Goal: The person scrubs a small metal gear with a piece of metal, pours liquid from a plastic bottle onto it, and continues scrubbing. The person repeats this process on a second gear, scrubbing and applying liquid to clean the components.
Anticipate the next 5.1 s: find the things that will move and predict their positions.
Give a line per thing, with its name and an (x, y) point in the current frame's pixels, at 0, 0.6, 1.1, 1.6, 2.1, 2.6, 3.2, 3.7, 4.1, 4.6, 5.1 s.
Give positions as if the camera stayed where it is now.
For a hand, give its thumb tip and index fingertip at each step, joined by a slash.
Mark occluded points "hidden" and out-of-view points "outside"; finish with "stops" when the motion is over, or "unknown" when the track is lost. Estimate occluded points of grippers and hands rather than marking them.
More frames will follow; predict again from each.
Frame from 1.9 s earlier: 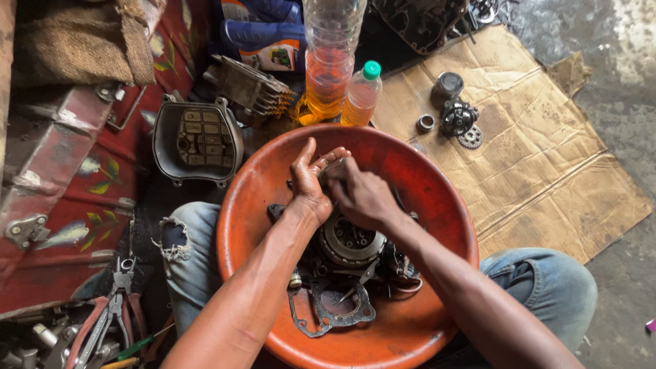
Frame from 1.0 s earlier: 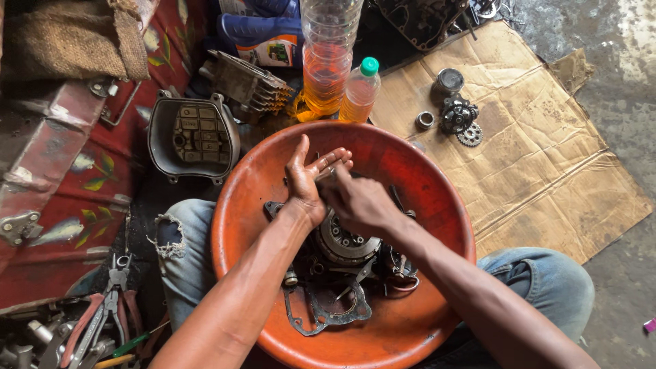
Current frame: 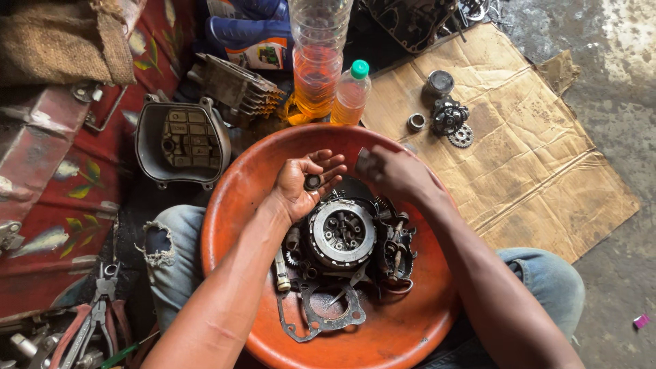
small plastic bottle with green cap: (351, 95) (351, 95) (369, 114) (398, 121) (398, 126) (408, 121) (409, 121) (409, 121) (407, 122) (409, 120) (415, 116)
small ring-shaped metal gear: (313, 182) hidden hidden hidden hidden hidden hidden hidden (335, 172) (341, 165) (347, 158)
flat grey metal scrubbing piece: (364, 160) (357, 182) stops
left hand: (318, 170)/(325, 154) (322, 169)/(315, 157) (327, 169)/(324, 164) (339, 177)/(337, 166) (338, 172)/(334, 170) (341, 168)/(328, 170) (343, 173)/(337, 170) (341, 166)/(327, 166) (337, 165)/(324, 166) (344, 169)/(343, 166) (347, 158)/(345, 149)
right hand: (369, 172)/(370, 163) (387, 87)/(364, 98) (372, 112)/(396, 89) (368, 147)/(383, 119) (370, 154)/(387, 122) (379, 150)/(396, 118) (377, 150)/(391, 120) (379, 150)/(393, 120) (377, 150)/(389, 123) (376, 146)/(389, 117) (407, 112)/(401, 109)

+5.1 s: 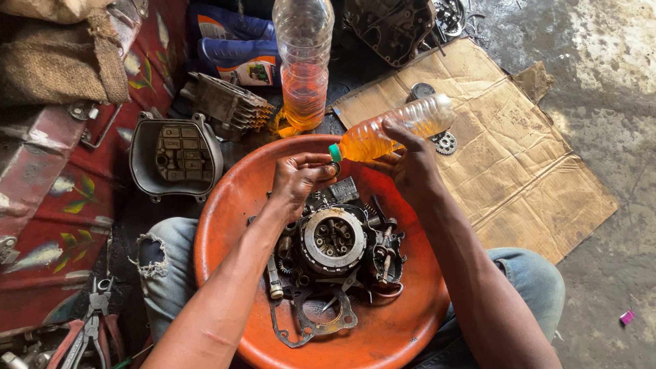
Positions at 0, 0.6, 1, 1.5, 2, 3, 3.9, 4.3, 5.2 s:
small plastic bottle with green cap: (395, 128) (347, 103) (340, 108) stops
small ring-shaped metal gear: (332, 169) (319, 170) (308, 164) (337, 172) (373, 167) (436, 158) stops
toothed metal gear with hub: (291, 227) (291, 227) (291, 227) (291, 227) (291, 227) (291, 227) (301, 194) (305, 179) (317, 188)
flat grey metal scrubbing piece: (344, 191) (344, 191) (344, 191) (344, 191) (344, 189) (345, 186) (347, 190) (355, 175) (322, 185)
left hand: (333, 169)/(330, 161) (321, 171)/(317, 161) (313, 163)/(309, 154) (333, 172)/(332, 161) (429, 148)/(430, 144) (320, 176)/(315, 175) (296, 224)/(303, 202) (304, 160)/(319, 166) (314, 167)/(326, 164)
right hand: (388, 124)/(383, 121) (368, 89)/(344, 96) (368, 107)/(354, 122) (402, 146)/(400, 140) (476, 111)/(479, 115) (358, 187)/(360, 172) (355, 201)/(348, 190) (353, 186)/(354, 179) (323, 196)/(319, 183)

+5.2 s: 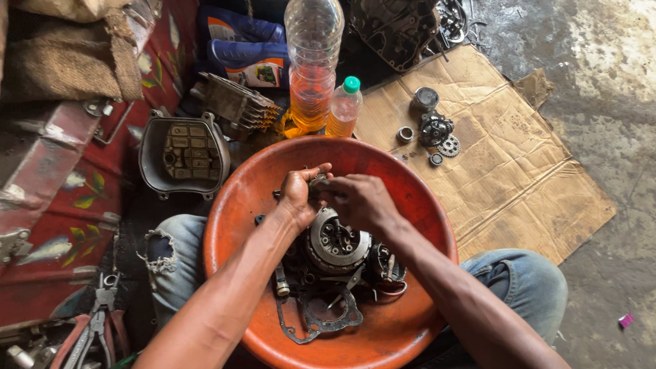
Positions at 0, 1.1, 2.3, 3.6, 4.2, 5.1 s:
toothed metal gear with hub: (319, 189) (313, 189) (314, 189) (321, 189) (318, 187) (335, 188)
flat grey metal scrubbing piece: (324, 186) (323, 184) (334, 168) (334, 177) (325, 177) (347, 192)
right hand: (326, 195)/(322, 183) (329, 191)/(336, 184) (330, 178)/(326, 169) (333, 186)/(341, 178) (333, 185)/(333, 176) (337, 188)/(337, 195)

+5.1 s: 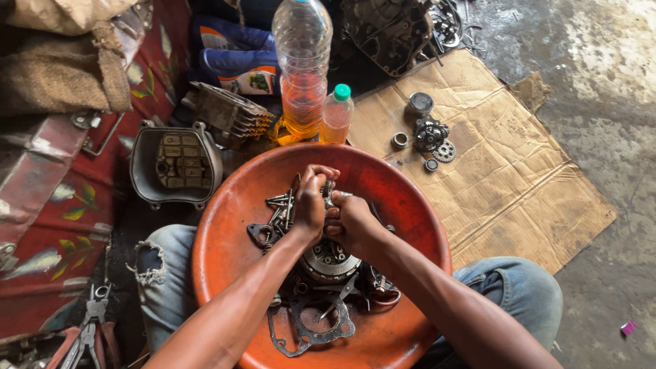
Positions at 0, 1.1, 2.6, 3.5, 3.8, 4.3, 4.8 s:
toothed metal gear with hub: (328, 193) (313, 202) (307, 189) (302, 189) (308, 195) stops
flat grey metal scrubbing piece: (340, 197) (330, 185) (332, 185) (338, 183) (327, 189) (343, 198) (342, 200)
left hand: (320, 176)/(330, 175) (319, 180)/(330, 182) (298, 169)/(310, 168) (296, 168)/(310, 171) (309, 175)/(315, 181) stops
right hand: (330, 192)/(330, 199) (327, 202)/(321, 188) (333, 184)/(329, 198) (347, 182)/(339, 178) (337, 191)/(326, 181) (344, 205)/(345, 196) (340, 210)/(346, 196)

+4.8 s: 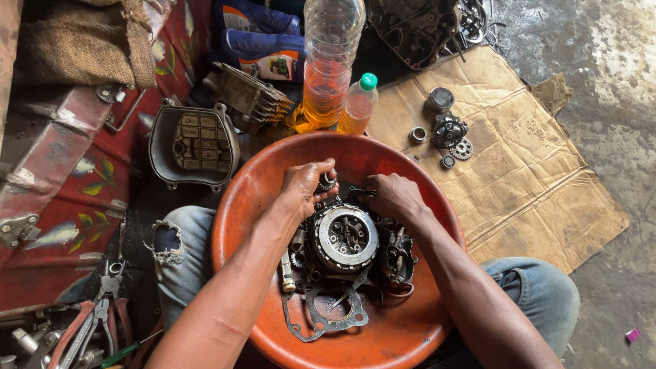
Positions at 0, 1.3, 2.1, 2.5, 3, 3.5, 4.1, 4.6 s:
flat grey metal scrubbing piece: (361, 192) (358, 176) (356, 190) (351, 171) (332, 180) (359, 164) (358, 169) (342, 173)
left hand: (333, 162)/(333, 167) (327, 162)/(333, 163) (318, 161)/(327, 160) (318, 163)/(323, 163) (322, 163)/(326, 166) (318, 162)/(329, 163) (324, 161)/(332, 165) (322, 167)/(334, 165)
right hand: (358, 201)/(364, 188) (363, 182)/(360, 166) (358, 191)/(359, 185) (348, 183)/(350, 177) (334, 191)/(329, 179) (357, 172)/(360, 168) (358, 172)/(368, 173) (338, 181)/(352, 176)

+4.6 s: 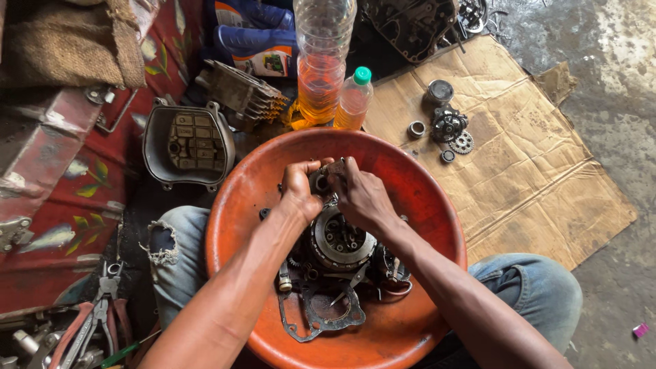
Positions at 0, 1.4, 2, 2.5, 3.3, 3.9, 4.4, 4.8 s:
flat grey metal scrubbing piece: (336, 170) (360, 168) (320, 180) (327, 173) (336, 172) (349, 192) (351, 180) (346, 159)
right hand: (332, 177)/(346, 172) (359, 174)/(366, 167) (322, 187)/(317, 176) (324, 180)/(335, 174) (332, 180)/(345, 167) (348, 191)/(353, 192) (358, 192)/(351, 179) (330, 179)/(335, 159)

